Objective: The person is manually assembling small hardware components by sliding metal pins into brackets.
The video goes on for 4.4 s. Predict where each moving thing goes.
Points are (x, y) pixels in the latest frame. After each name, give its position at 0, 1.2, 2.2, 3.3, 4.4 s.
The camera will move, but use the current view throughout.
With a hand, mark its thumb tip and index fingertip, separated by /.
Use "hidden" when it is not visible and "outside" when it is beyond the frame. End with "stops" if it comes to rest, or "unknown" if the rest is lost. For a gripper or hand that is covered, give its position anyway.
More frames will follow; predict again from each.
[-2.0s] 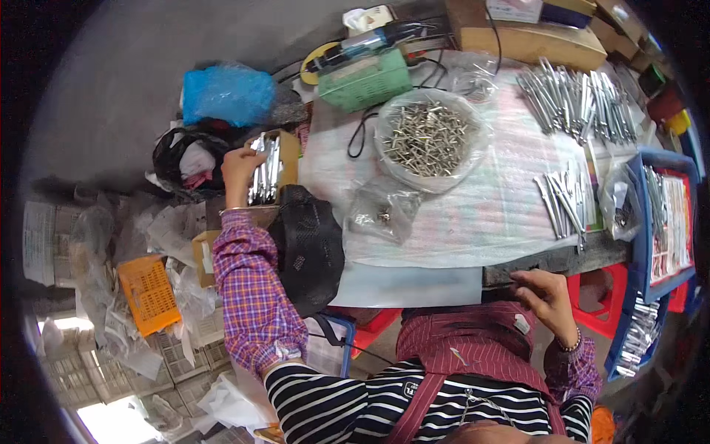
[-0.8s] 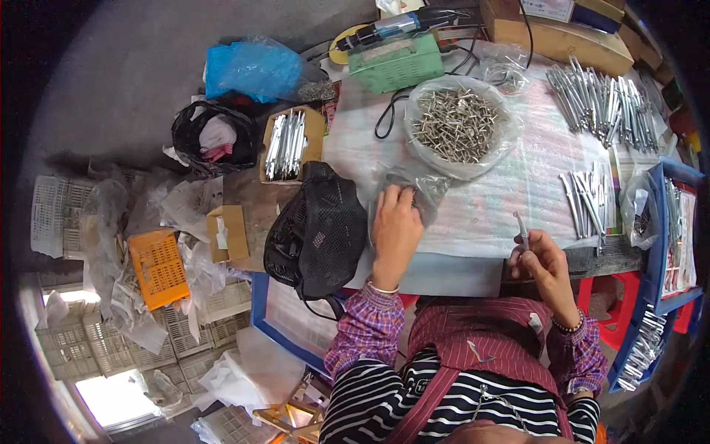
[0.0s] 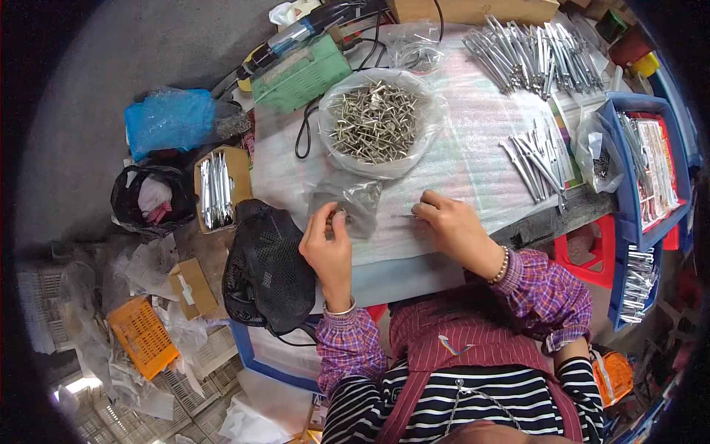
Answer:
chrome metal leg bar (first): (414, 214) (478, 231) (472, 237) (461, 262) (457, 279)
left hand: (338, 214)/(333, 206) (458, 258)/(456, 246) (452, 259)/(455, 251) (454, 253)/(455, 249) (462, 265)/(461, 263)
right hand: (428, 224)/(420, 211) (470, 254)/(464, 242) (464, 255)/(458, 244) (473, 267)/(467, 259) (484, 282)/(481, 270)

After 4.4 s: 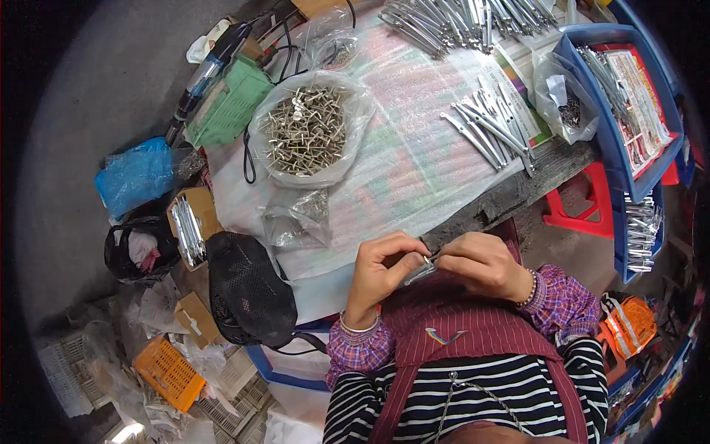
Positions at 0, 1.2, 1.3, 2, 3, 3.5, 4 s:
chrome metal leg bar (first): (422, 272) (420, 282) (420, 282) (431, 258) (440, 237) stops
left hand: (425, 257)/(425, 254) (418, 273)/(416, 270) (418, 272)/(417, 268) (414, 263)/(411, 261) (429, 262)/(428, 253) (429, 258)/(430, 249) (423, 252)/(420, 245)
right hand: (453, 270)/(443, 260) (450, 280)/(439, 266) (450, 279)/(439, 266) (452, 264)/(447, 249) (444, 254)/(441, 258) (443, 251)/(439, 255) (451, 255)/(443, 247)

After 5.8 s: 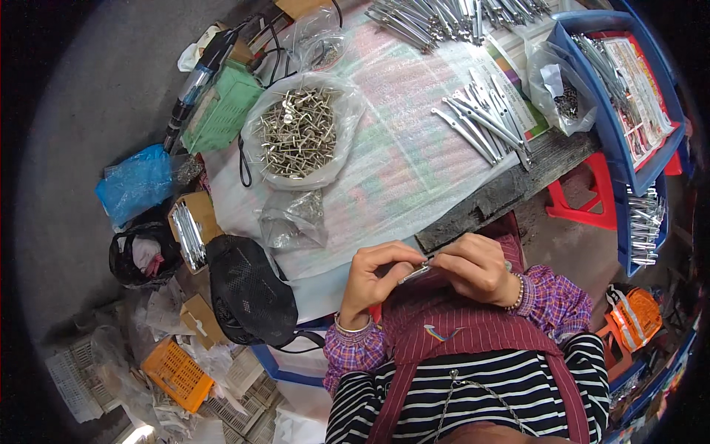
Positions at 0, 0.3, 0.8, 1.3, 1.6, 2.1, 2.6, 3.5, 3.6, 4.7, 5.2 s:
chrome metal leg bar (first): (418, 272) (414, 265) (413, 261) (411, 276) (410, 275) (407, 269) (400, 268) (384, 273) (390, 273) (356, 257) (380, 265)
threaded metal pin with centre wheel: hidden hidden hidden hidden hidden hidden hidden hidden hidden (344, 172) (370, 220)
left hand: (412, 271)/(420, 262) (423, 274)/(418, 255) (421, 266)/(412, 252) (413, 267)/(413, 264) (413, 265)/(413, 263) (413, 277)/(410, 260) (411, 272)/(403, 262) (390, 274)/(386, 264) (389, 274)/(386, 264) (359, 258)/(362, 248) (378, 264)/(378, 256)
right hand: (444, 269)/(438, 258) (440, 265)/(435, 255) (432, 265)/(431, 253) (426, 279)/(428, 268) (427, 277)/(429, 266) (428, 274)/(429, 262) (422, 273)/(422, 261) (404, 276)/(402, 262) (405, 268)/(400, 254) (359, 172)/(348, 167) (402, 277)/(396, 263)

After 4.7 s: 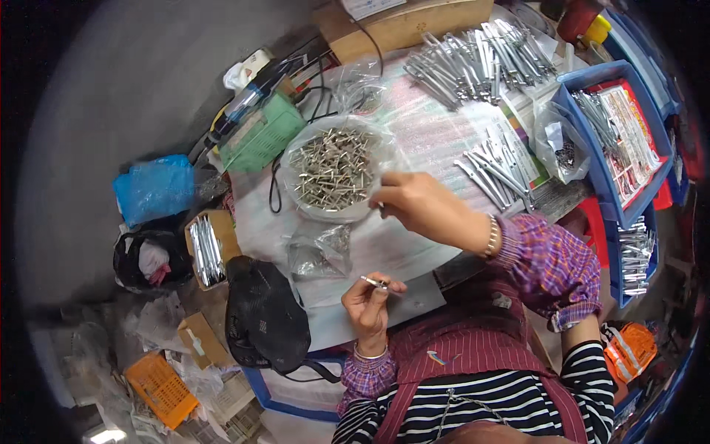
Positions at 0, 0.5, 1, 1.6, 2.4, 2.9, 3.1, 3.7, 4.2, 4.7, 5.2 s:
chrome metal leg bar (first): (380, 286) (404, 294) (407, 297) (411, 281) (406, 273) (401, 265) (409, 254) (470, 180) (505, 129) stops
chrome metal leg bar (second): (479, 184) (479, 184) (479, 184) (479, 184) (479, 184) (459, 177) (456, 188) (554, 232) (537, 238) stops
threaded metal pin with centre wheel: (380, 208) (400, 251) (419, 296) (416, 273) (413, 273) (410, 259) hidden hidden hidden hidden hidden
left hand: (384, 287)/(386, 278) (401, 293)/(401, 286) (404, 295)/(403, 288) (409, 283)/(407, 273) (408, 274)/(406, 268) (410, 257)/(409, 257) (415, 246)/(418, 242) (541, 133)/(543, 125) (545, 146)/(554, 141) (541, 147)/(548, 145) (544, 140)/(550, 137)
right hand: (394, 209)/(384, 203) (425, 304)/(420, 291) (432, 309)/(425, 296) (434, 288)/(428, 278) (450, 271)/(444, 253) (465, 188)/(467, 183) (465, 194)/(468, 188) (547, 244)/(544, 230) (532, 248)/(528, 235) stops

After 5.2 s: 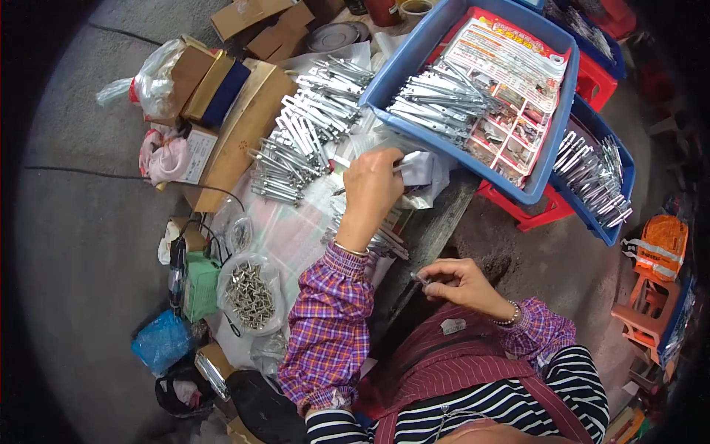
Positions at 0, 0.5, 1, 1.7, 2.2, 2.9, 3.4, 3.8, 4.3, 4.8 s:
chrome metal leg bar (first): (342, 191) (350, 174) (281, 340) (292, 361) (328, 346) (334, 347) (332, 350) (331, 349) (329, 347) (337, 350)
chrome metal leg bar (second): (422, 280) (418, 281) (351, 318) (294, 330) (335, 327) (344, 325) (343, 326) (344, 324) (355, 343) (357, 351)
threaded metal pin with centre wheel: hidden (361, 166) (291, 331) (299, 354) (336, 339) (344, 339) (342, 344) (343, 344) (338, 343) (351, 344)
left hand: (391, 169)/(398, 159) (365, 177)/(362, 162) (295, 332)/(291, 326) (302, 354)/(296, 349) (340, 342)/(334, 335) (344, 342)/(342, 335) (342, 345)/(340, 338) (345, 346)/(344, 339) (340, 342)/(338, 339) (349, 344)/(345, 343)
right hand: (428, 289)/(420, 277) (427, 284)/(417, 282) (365, 322)/(357, 310) (314, 328)/(308, 323) (343, 338)/(339, 332) (349, 339)/(346, 331) (349, 342)/(344, 330) (350, 340)/(346, 331) (358, 334)/(350, 331) (361, 339)/(356, 341)

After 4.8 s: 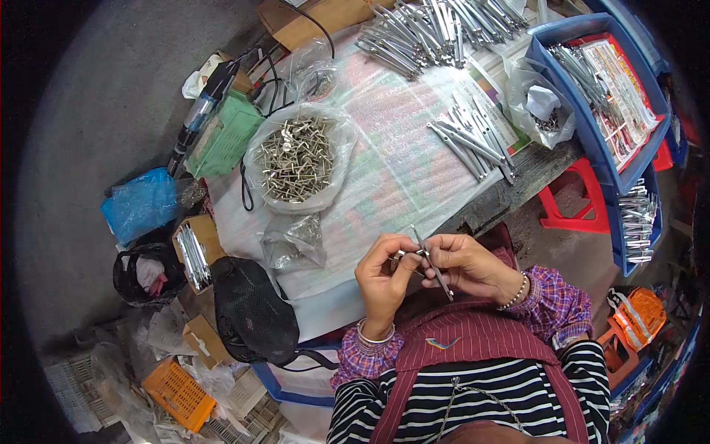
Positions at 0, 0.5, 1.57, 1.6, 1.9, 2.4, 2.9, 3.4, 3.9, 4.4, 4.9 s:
chrome metal leg bar (first): (397, 256) (396, 255) (422, 265) (422, 265) (421, 259) (424, 259) (424, 250) (432, 245) (434, 254) (432, 242) (438, 242)
chrome metal leg bar (second): (432, 263) (434, 267) (450, 253) (451, 253) (458, 242) (460, 239) (454, 240) (460, 242) (463, 243) (456, 236) (447, 240)
threaded metal pin with centre wheel: (417, 253) (418, 257) (440, 250) (441, 250) (439, 254) (443, 252) (438, 242) (444, 245) (445, 251) (441, 244) (441, 245)
left hand: (417, 252)/(411, 250) (423, 257)/(413, 243) (436, 257)/(428, 246) (436, 257)/(429, 246) (436, 259)/(431, 246) (438, 257)/(433, 247) (428, 252)/(420, 237) (433, 255)/(425, 240) (436, 257)/(431, 248) (433, 248)/(427, 237) (434, 248)/(430, 238)
right hand: (433, 251)/(420, 252) (434, 261)/(421, 256) (450, 246)/(438, 238) (450, 246)/(439, 237) (456, 246)/(452, 239) (451, 253)/(455, 245) (455, 241)/(453, 228) (448, 250)/(443, 240) (447, 257)/(447, 246) (454, 248)/(450, 234) (447, 251)/(446, 239)

